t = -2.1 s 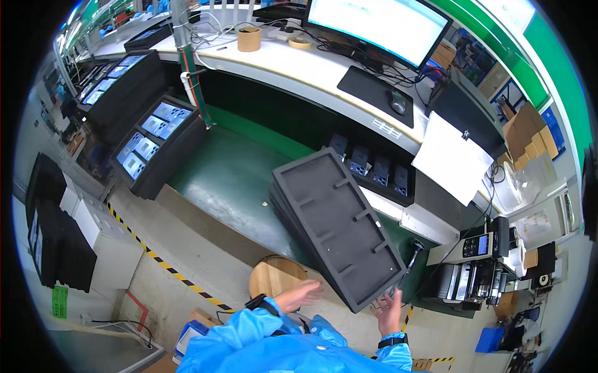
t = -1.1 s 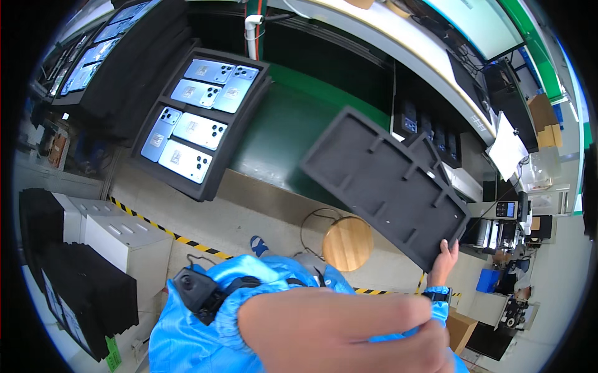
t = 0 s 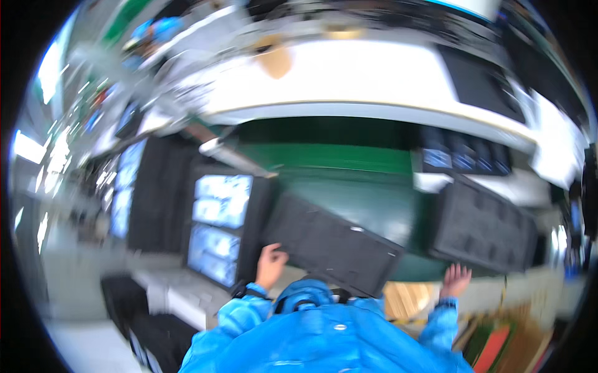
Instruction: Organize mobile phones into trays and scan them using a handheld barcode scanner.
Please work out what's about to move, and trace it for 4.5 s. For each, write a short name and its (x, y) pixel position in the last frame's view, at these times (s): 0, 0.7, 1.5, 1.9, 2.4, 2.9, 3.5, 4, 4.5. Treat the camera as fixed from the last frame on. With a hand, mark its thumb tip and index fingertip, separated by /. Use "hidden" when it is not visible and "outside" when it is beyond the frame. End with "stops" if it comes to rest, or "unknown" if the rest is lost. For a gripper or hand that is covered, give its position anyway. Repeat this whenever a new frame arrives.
black four-slot foam tray: (332, 245) (336, 227) stops
light blue phone: (196, 245) (196, 242) (188, 247) (318, 228) stops
light blue phone: (220, 244) (220, 244) (251, 228) (397, 240) (386, 233) stops
light blue phone: (215, 268) (215, 268) (215, 268) (215, 268) (215, 268) (225, 274) (196, 259) (291, 226) (289, 223)
light blue phone: (237, 200) (237, 200) (237, 200) (237, 200) (237, 200) (232, 202) (221, 210) (370, 244) (353, 229)
left hand: (283, 256)/(278, 246) (205, 254)/(191, 246) (190, 251)/(195, 238) (318, 232)/(317, 226) (295, 236)/(295, 226) (215, 271)/(222, 256) (198, 264)/(203, 256) (290, 232)/(292, 227) (284, 233)/(281, 219)
right hand: (471, 270)/(462, 265) (331, 222)/(331, 211) (269, 225)/(273, 215) (391, 255)/(395, 254) (383, 249)/(401, 237) (245, 219)/(241, 209) (244, 204)/(235, 198) (374, 251)/(372, 249) (338, 248)/(332, 249)

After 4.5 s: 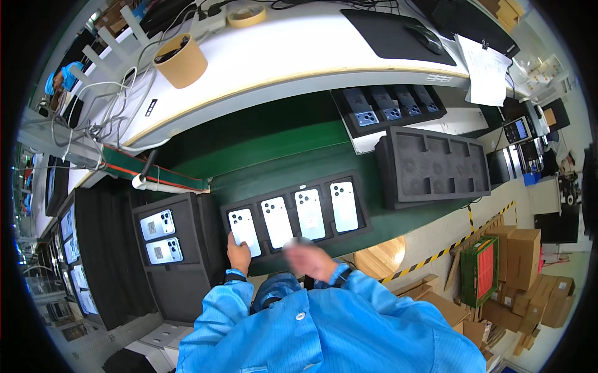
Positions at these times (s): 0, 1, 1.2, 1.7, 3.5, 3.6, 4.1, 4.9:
black four-slot foam tray: (438, 164) (299, 213) (291, 220) (283, 222) stops
large two-compartment foam tray: (178, 261) (178, 261) (178, 261) (178, 261) (178, 261) (185, 258) (183, 260) (163, 344)
light blue phone: (164, 251) (164, 251) (167, 251) (159, 277) (279, 221) stops
light blue phone: (157, 225) (157, 225) (157, 225) (153, 229) (352, 206) (348, 211) hidden hidden
left hand: (243, 243)/(234, 231) (176, 272)/(164, 263) (175, 262)/(168, 238) (161, 284)/(155, 280) (209, 293)/(193, 290) (199, 314)/(191, 322) (212, 331)/(209, 335) outside/(197, 356)
right hand: (302, 238)/(296, 240) (294, 245)/(295, 247) (287, 244)/(287, 252) (170, 226)/(164, 214) (354, 215)/(346, 221) (329, 220)/(328, 220) (216, 249)/(213, 241) (198, 359)/(191, 353)

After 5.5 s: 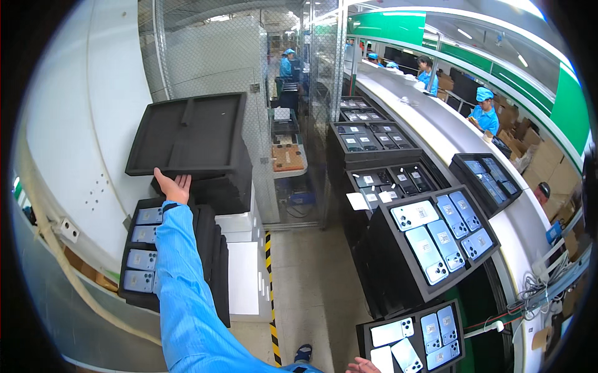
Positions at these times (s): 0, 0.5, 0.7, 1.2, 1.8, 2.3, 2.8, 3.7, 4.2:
large two-compartment foam tray: (187, 133) (247, 180) stops
light blue phone: (382, 361) (382, 361) (382, 361) (365, 359) outside (422, 371) outside hidden hidden
light blue phone: (406, 356) (406, 356) (406, 356) (386, 342) outside outside outside hidden hidden
light blue phone: (431, 332) (431, 332) (431, 332) (431, 332) (431, 332) (431, 332) (431, 332) (431, 332) (418, 336)
left hand: (158, 168)/(170, 174) (320, 261)/(323, 261) (384, 345)/(389, 344) (366, 364)/(376, 363) outside/(435, 369) (423, 372)/(429, 359) outside (393, 338)/(407, 319) (413, 328)/(423, 327)
right hand: (360, 365)/(355, 358) (369, 369)/(369, 365) outside (390, 350)/(399, 339) outside outside unknown

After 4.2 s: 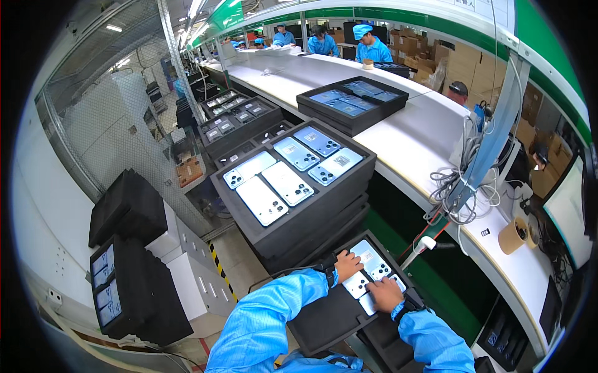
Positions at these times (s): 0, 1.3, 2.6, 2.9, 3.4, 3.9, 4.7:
light blue phone: hidden (318, 286) (312, 285) (323, 290) (394, 323) stops
light blue phone: (353, 280) (406, 337) (410, 343) stops
light blue phone: (382, 294) outside hidden (450, 370) stops
light blue phone: (370, 260) (370, 260) (366, 259) (406, 271) (423, 367) (430, 357) (430, 357)
left hand: (347, 273)/(359, 269) (398, 337)/(400, 332) (311, 298)/(299, 282) (313, 293)/(312, 293) (384, 324)/(388, 320) (380, 340)/(396, 326) (382, 357)/(391, 354)
right hand: (376, 303)/(370, 290) outside (363, 261)/(375, 253) (413, 275)/(412, 277) outside/(409, 370) (409, 366)/(400, 361) outside

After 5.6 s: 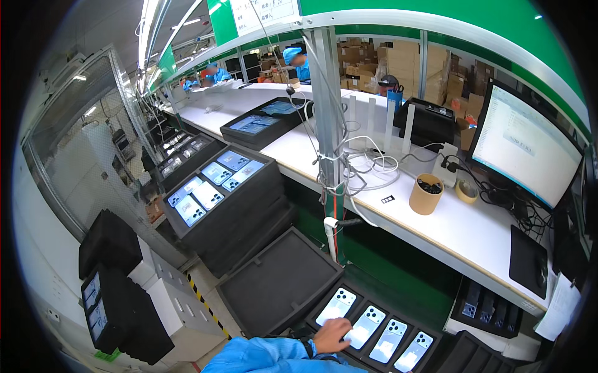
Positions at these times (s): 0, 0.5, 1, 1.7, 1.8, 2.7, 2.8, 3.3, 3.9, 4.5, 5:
black four-slot foam tray: (477, 357) (477, 357) (477, 357) (477, 357) (477, 357) (375, 330) (372, 330) (371, 336) (365, 331) stops
large black foam tray: (278, 283) (278, 283) (278, 283) (278, 283) (278, 283) (278, 283) (278, 283) (278, 283) (261, 281) (111, 250) (92, 236)
left hand: (348, 339)/(350, 329) (327, 314)/(320, 313) (315, 325)/(312, 322) (317, 316)/(309, 314) (316, 317)/(309, 315) (309, 314)/(317, 316) (314, 322)/(313, 314) (291, 334)/(289, 324) (222, 333)/(218, 328) (94, 298)/(97, 297) (97, 266)/(98, 265)
right hand: (413, 370)/outside (415, 368)/(416, 369) (417, 369)/(413, 369) outside outside (347, 355)/(339, 357) (337, 358)/(330, 359) (391, 361)/(401, 353) (335, 330)/(335, 328) (255, 342)/(256, 344) (254, 346)/(256, 346)

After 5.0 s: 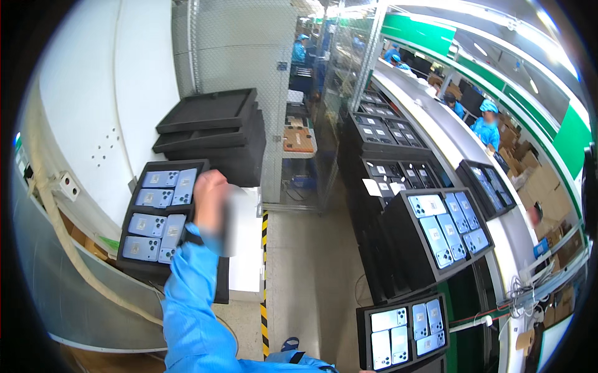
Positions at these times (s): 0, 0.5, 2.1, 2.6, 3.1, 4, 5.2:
light blue phone: (380, 350) (380, 350) outside outside outside outside hidden
light blue phone: (399, 345) (399, 345) outside outside outside outside hidden
light blue phone: (389, 319) (389, 319) (389, 319) (389, 319) (382, 321) (423, 369) (427, 363)
light blue phone: (431, 343) (431, 343) (431, 343) (431, 343) (425, 340) outside hidden
left hand: (218, 175)/(220, 173) (371, 354)/(373, 349) outside (406, 350)/(407, 343) (374, 332)/(371, 314) (412, 369)/(421, 362) outside/(417, 362)
right hand: outside/(360, 372) outside outside outside (413, 346)/(418, 332) outside outside

